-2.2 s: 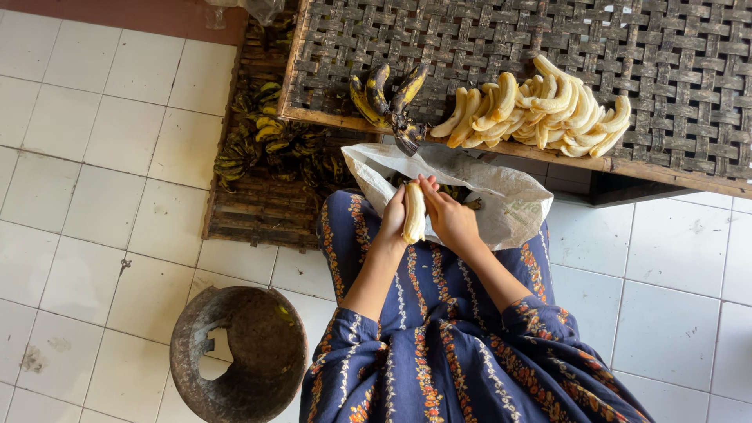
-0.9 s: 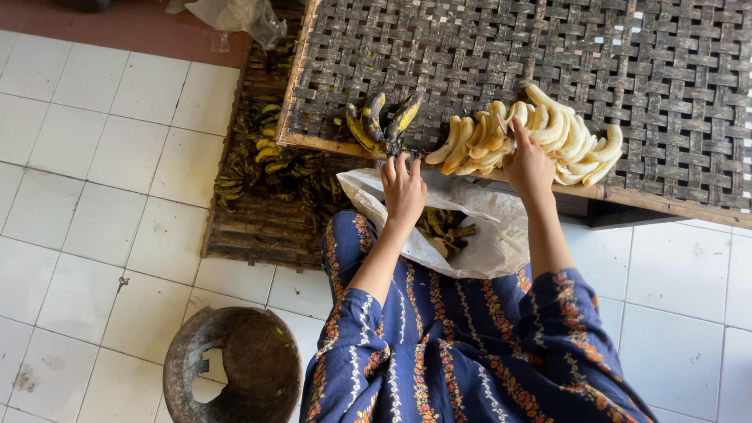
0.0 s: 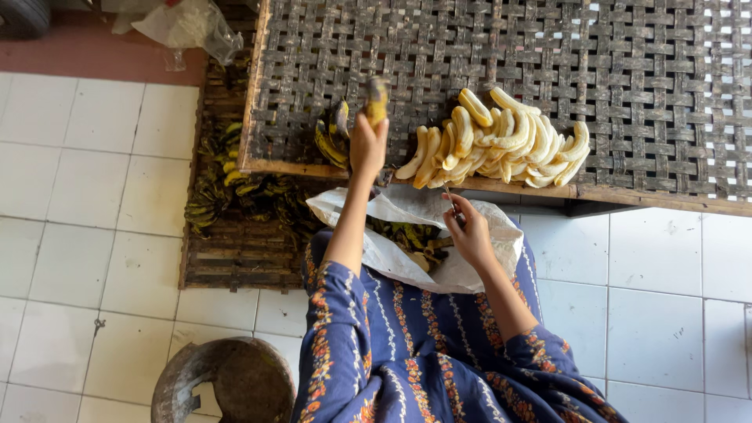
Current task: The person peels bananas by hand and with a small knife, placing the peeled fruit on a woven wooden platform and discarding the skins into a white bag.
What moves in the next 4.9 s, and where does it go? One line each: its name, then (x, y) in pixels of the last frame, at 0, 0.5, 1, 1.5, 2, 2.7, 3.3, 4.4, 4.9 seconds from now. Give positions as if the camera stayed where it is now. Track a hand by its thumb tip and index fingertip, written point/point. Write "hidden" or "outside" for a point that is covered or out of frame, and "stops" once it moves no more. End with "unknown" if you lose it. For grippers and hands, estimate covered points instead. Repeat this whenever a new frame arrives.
small knife with teal handle: (455, 208) (441, 203) (390, 168) hidden hidden (377, 178) (417, 201) hidden (433, 215)
ripe yellow banana: (329, 147) (325, 138) (334, 133) (328, 149) (320, 144) (333, 163) (358, 154) (385, 140) (367, 175)
blackened banana: (376, 103) (348, 116) (344, 116) (346, 123) (350, 128) (359, 127) (390, 148) (395, 187) (395, 187)
yellow banana with black patches: (340, 121) (335, 123) (331, 126) (327, 128) (331, 131) (336, 135) (332, 131) (339, 142) (339, 142)
left hand: (387, 122)/(372, 121) (303, 133)/(334, 116) (318, 132)/(336, 124) (308, 146)/(332, 144) (307, 131)/(329, 140) (312, 146)/(334, 151) (347, 134)/(367, 147) (406, 159)/(380, 152) (384, 177)/(365, 164)
right hand: (446, 214)/(445, 194) (434, 211)/(434, 196) (376, 191)/(398, 155) (365, 180)/(386, 160) (399, 229)/(406, 201) (365, 185)/(373, 174) (399, 188)/(397, 197) (445, 254)/(437, 230) (435, 221)/(427, 197)

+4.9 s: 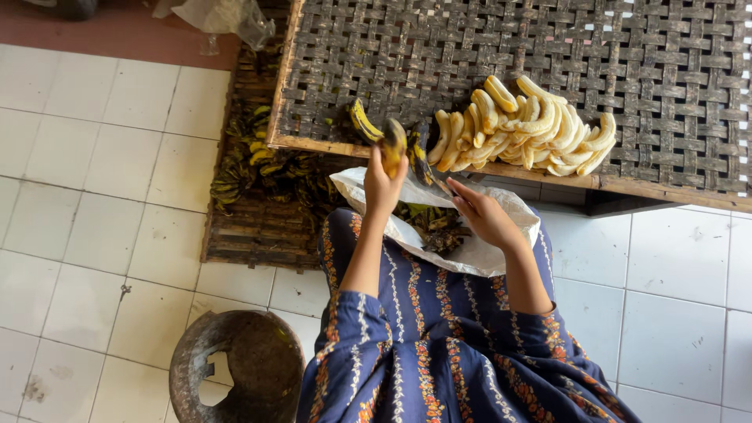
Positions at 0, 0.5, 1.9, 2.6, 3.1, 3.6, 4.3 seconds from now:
small knife with teal handle: (452, 194) (429, 203) (462, 216) (422, 204) (457, 203) (480, 198) hidden
ripe yellow banana: (392, 146) (406, 207) (378, 196) (397, 193) (416, 210) (419, 217) (416, 219)
left hand: (407, 157)/(389, 144) (425, 214)/(414, 187) (383, 201)/(382, 178) (407, 194)/(407, 180) (409, 211)/(410, 179) (409, 211)/(406, 172) (390, 185)/(413, 174)
right hand: (454, 200)/(448, 177) (436, 215)/(441, 183) (459, 198)/(450, 206) (423, 209)/(429, 206) (452, 196)/(441, 201) (479, 193)/(465, 198) (424, 206)/(430, 195)

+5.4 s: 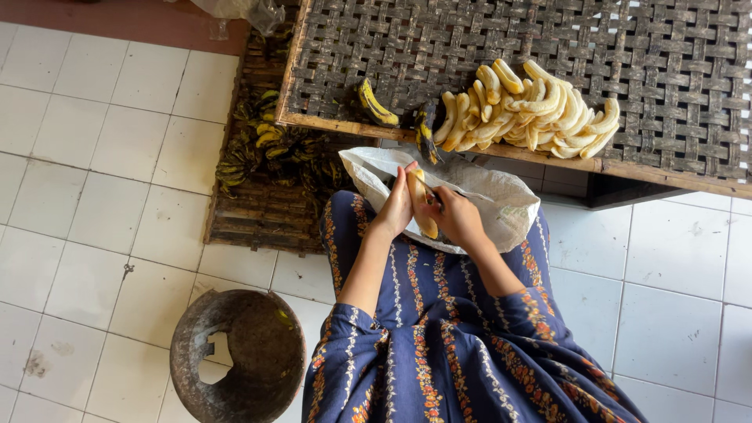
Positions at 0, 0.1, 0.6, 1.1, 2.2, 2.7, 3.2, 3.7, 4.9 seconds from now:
small knife with teal handle: (431, 194) (429, 197) (460, 219) (439, 202) (424, 219) (445, 206) (445, 205) (493, 192) (460, 211)
ripe yellow banana: (421, 203) (420, 204) (415, 199) (416, 199) (400, 200) (398, 198) (408, 203) stops
left hand: (394, 168)/(417, 162) (396, 168)/(417, 162) (386, 165)/(409, 157) (386, 166)/(408, 160) (383, 172)/(399, 164) (380, 171)/(395, 163) (396, 173)/(410, 166) (399, 173)/(417, 167) (393, 172)/(404, 168)
right hand: (426, 207)/(435, 196) (420, 206)/(430, 197) (460, 240)/(451, 224) (440, 209)/(445, 204) (414, 226)/(415, 218) (433, 214)/(435, 200) (430, 205)/(435, 200) (473, 183)/(476, 182) (460, 230)/(470, 213)

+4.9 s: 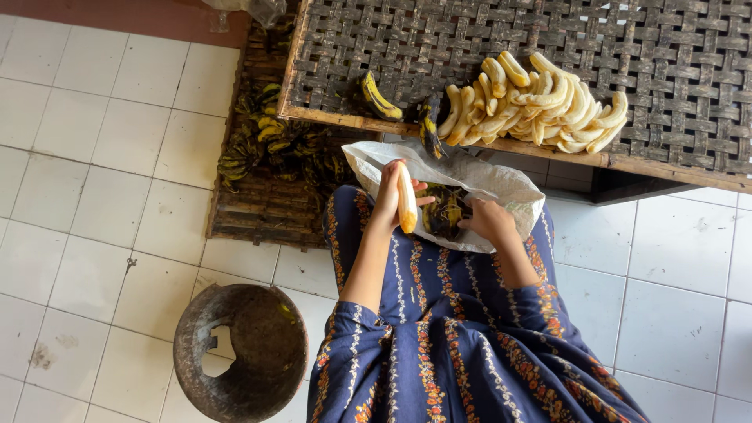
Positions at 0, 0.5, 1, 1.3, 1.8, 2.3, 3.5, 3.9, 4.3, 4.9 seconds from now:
small knife with teal handle: (463, 204) (462, 199) (461, 194) (460, 190) (465, 199) (477, 192) hidden hidden hidden (480, 207)
ripe yellow banana: (405, 197) (403, 198) (401, 196) (401, 197) (401, 198) (399, 195) (402, 200) (409, 202) (425, 205) (465, 165)
left hand: (396, 165)/(406, 161) (390, 166)/(400, 166) (389, 168)/(397, 167) (391, 169)/(398, 169) (389, 169)/(395, 158) (383, 169)/(397, 161) (383, 179)/(398, 175) (393, 182)/(408, 177) (414, 175)/(437, 167) (428, 162)/(428, 154)
right hand: (462, 224)/(473, 207) (455, 219)/(454, 207) (455, 221)/(452, 184) (450, 212)/(453, 178) (447, 205)/(449, 187) (470, 228)/(482, 189) (418, 225)/(414, 196) (420, 217)/(415, 187) (437, 188)/(434, 162) (464, 174)/(468, 163)

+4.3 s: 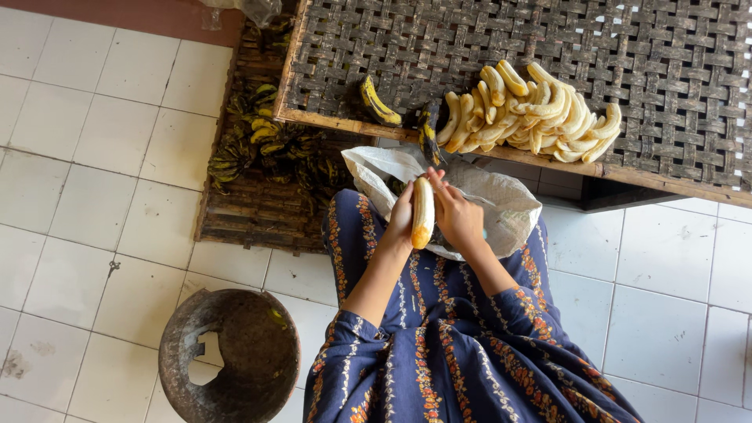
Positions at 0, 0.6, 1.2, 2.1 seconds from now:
small knife with teal handle: hidden (475, 214) (461, 207) (437, 194)
ripe yellow banana: (422, 211) (461, 173) (441, 112) (412, 114)
blackened banana: (429, 140) (429, 140) (418, 128) (424, 194)
left hand: (411, 181)/(433, 173) (425, 169)/(425, 161) (425, 137)/(408, 124) (433, 203)/(425, 173)
right hand: (435, 194)/(432, 169) (461, 182)/(465, 170) (453, 148)/(456, 125) (444, 202)/(445, 169)

